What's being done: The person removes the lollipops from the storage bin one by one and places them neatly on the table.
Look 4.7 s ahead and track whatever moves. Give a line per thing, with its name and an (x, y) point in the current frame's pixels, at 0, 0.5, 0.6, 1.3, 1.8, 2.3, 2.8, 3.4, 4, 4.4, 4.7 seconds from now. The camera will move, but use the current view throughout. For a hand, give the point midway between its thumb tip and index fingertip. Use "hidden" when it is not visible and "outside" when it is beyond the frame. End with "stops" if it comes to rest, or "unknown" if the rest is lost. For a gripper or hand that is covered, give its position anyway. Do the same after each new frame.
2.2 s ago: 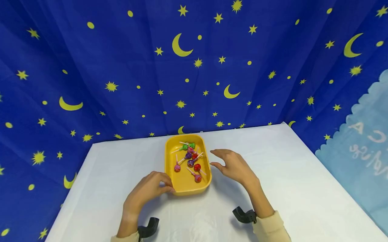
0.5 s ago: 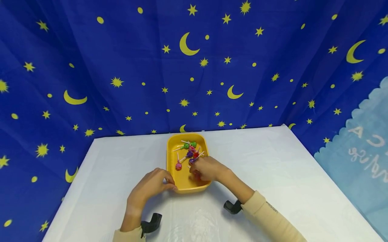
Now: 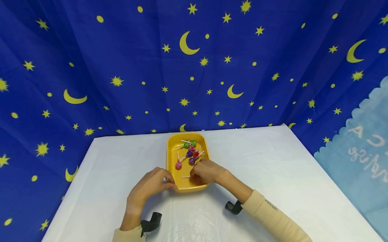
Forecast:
pink lollipop: (195, 177) (194, 177) (194, 178) (190, 178) (196, 161) (201, 150) (206, 142) (214, 144) stops
left hand: (174, 188) (174, 189) (174, 191) (167, 194) stops
right hand: (192, 180) (192, 180) (192, 180) (189, 179) (191, 166) (197, 152) (203, 143) (212, 146) (215, 147) (216, 146) (216, 144)

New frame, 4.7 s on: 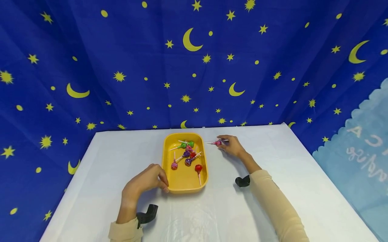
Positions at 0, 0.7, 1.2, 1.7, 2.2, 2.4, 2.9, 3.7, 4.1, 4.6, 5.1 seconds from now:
red lollipop: (198, 169) (198, 169) (197, 170) (195, 169) (193, 166) (192, 163) (196, 161) (207, 150) (215, 148) (218, 150) (219, 152)
right hand: (217, 141) (196, 154) (192, 172) (191, 172) (189, 169) (191, 165) (195, 163) (206, 152) (214, 149) (217, 150) (218, 152)

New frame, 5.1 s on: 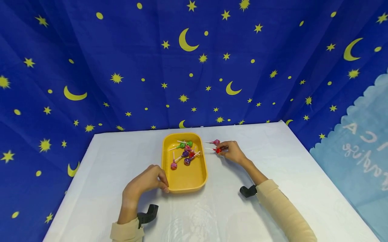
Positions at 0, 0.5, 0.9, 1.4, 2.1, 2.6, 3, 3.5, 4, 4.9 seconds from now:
right hand: (217, 151) (214, 151) (215, 151) (215, 150) (209, 147) (198, 151) (190, 158) (185, 165) (184, 172) (186, 169)

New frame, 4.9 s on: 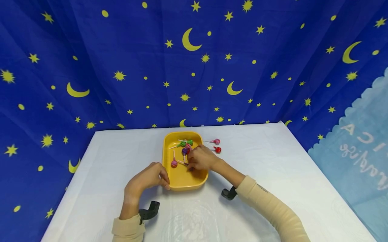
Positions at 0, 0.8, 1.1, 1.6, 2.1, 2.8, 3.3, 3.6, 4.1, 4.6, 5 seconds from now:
purple lollipop: (189, 165) (190, 165) (190, 166) (190, 162) (193, 157) (207, 152) (216, 151) (219, 152) (218, 158) stops
right hand: (187, 167) (187, 169) (188, 169) (188, 166) (190, 160) (203, 154) (212, 153) (216, 153) (215, 160) stops

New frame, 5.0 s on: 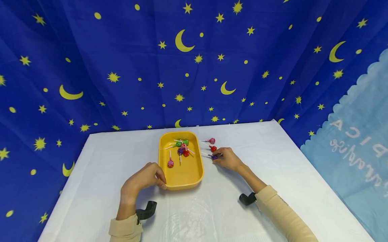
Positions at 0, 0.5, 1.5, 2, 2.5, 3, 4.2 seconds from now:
right hand: (211, 159) (212, 157) (201, 150) (191, 151) (183, 153) (179, 155) (178, 157)

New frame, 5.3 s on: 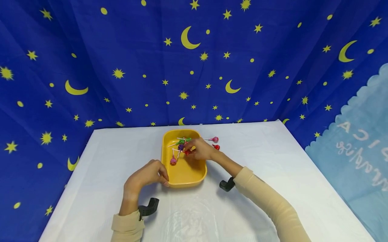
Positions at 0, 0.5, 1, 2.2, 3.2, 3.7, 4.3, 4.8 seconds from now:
red lollipop: (187, 153) (192, 151) (204, 152) (219, 163) (217, 166) stops
right hand: (184, 154) (190, 153) (201, 154) (217, 165) (215, 167) (215, 167) (216, 164) (205, 156)

